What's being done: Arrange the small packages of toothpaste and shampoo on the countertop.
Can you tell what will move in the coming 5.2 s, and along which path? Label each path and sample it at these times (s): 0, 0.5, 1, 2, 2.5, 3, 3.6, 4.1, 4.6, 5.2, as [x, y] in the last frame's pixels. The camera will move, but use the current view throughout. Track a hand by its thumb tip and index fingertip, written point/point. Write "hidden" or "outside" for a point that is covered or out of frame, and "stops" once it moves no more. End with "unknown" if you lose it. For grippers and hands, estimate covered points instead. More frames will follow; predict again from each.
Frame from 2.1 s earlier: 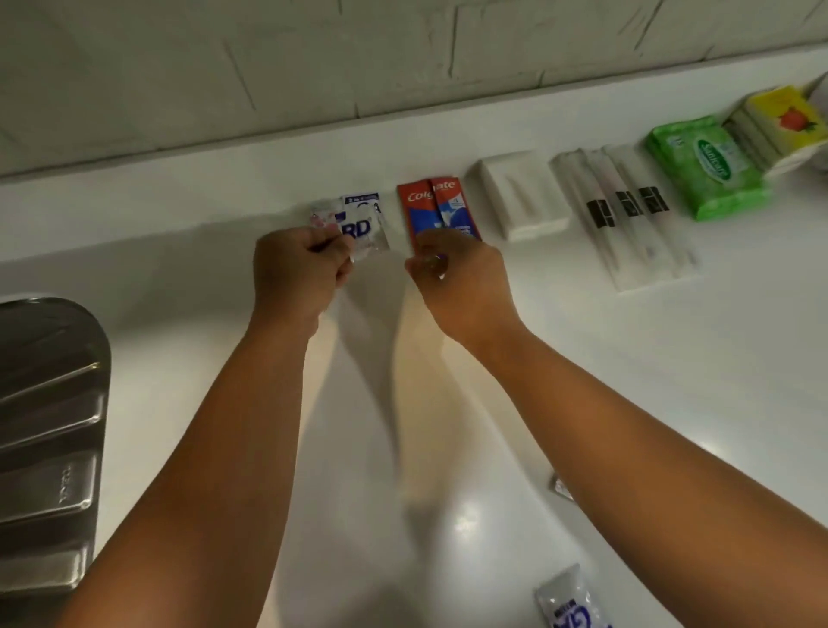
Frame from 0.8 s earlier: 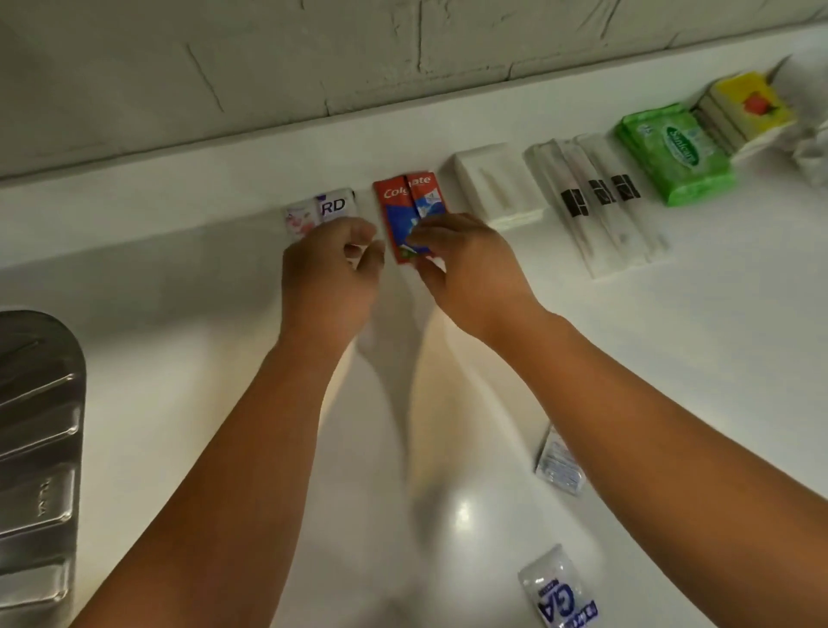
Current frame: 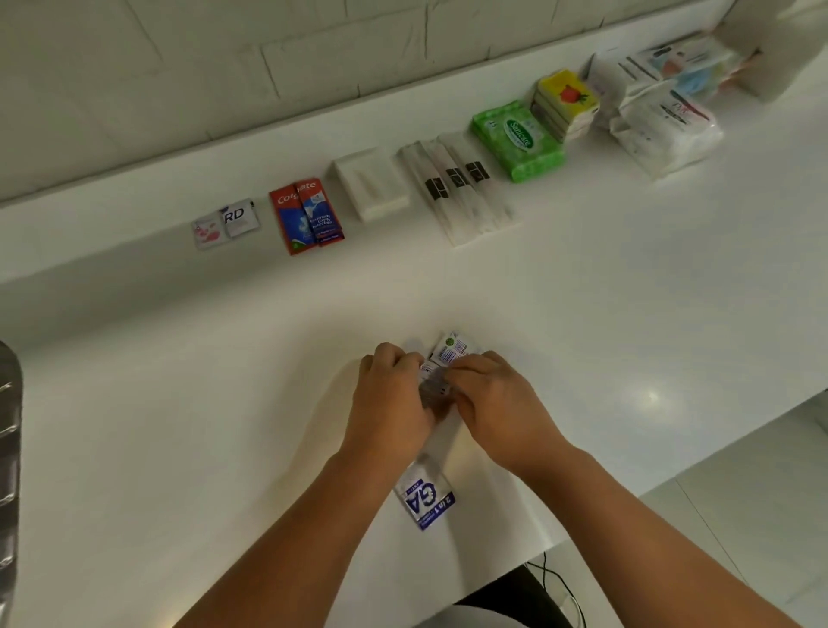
white RD shampoo sachet: [433, 383] [436, 378] [385, 336] [197, 228] [213, 228] stops
white and blue GA shampoo sachet: [452, 348] [452, 348] [452, 348] [452, 348] [452, 348] [452, 348] [452, 348] [474, 355] [481, 348] [381, 313]
left hand: [443, 396]/[420, 358] [431, 375]/[418, 391] [364, 318]/[375, 317] [176, 233]/[182, 236] [190, 224]/[194, 232] [179, 225]/[188, 231] [375, 303]/[374, 298] [478, 373]/[450, 346] [465, 351]/[469, 344] [397, 346]/[383, 325]
right hand: [460, 395]/[444, 385] [447, 392]/[438, 381] [400, 329]/[401, 337] [225, 221]/[222, 201] [221, 222]/[222, 212] [222, 233]/[222, 213] [421, 295]/[411, 277] [491, 365]/[484, 338] [492, 348]/[488, 351] [395, 307]/[386, 314]

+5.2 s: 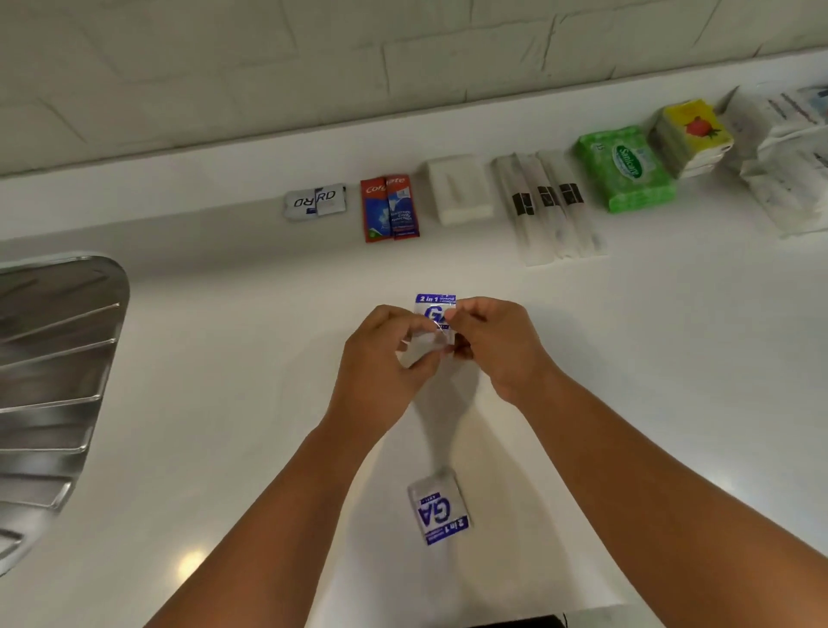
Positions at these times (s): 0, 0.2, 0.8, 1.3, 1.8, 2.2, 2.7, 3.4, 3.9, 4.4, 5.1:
white and blue GA shampoo sachet: [435, 316] [387, 296] [322, 196] [333, 202] stops
white and blue GA shampoo sachet: [439, 506] [439, 506] [439, 506] [439, 506] [439, 506] [439, 506] [439, 506] [413, 466] [335, 329] [286, 210] [301, 201]
left hand: [442, 352]/[433, 328] [367, 295]/[364, 291] [304, 195]/[302, 194] [317, 200]/[314, 204] [297, 189]/[295, 188] [347, 264]/[345, 247] [429, 463]/[420, 426] [399, 482]/[400, 448] [335, 326]/[326, 299] [280, 224]/[280, 228] [286, 192]/[284, 203]
right hand: [450, 312]/[439, 318] [398, 288]/[390, 291] [340, 190]/[347, 171] [333, 205]/[332, 194] [325, 203]/[328, 184] [375, 266]/[370, 244] [450, 460]/[436, 426] [424, 470]/[425, 475] [347, 335]/[344, 340] [319, 214]/[325, 206] [311, 194]/[318, 190]

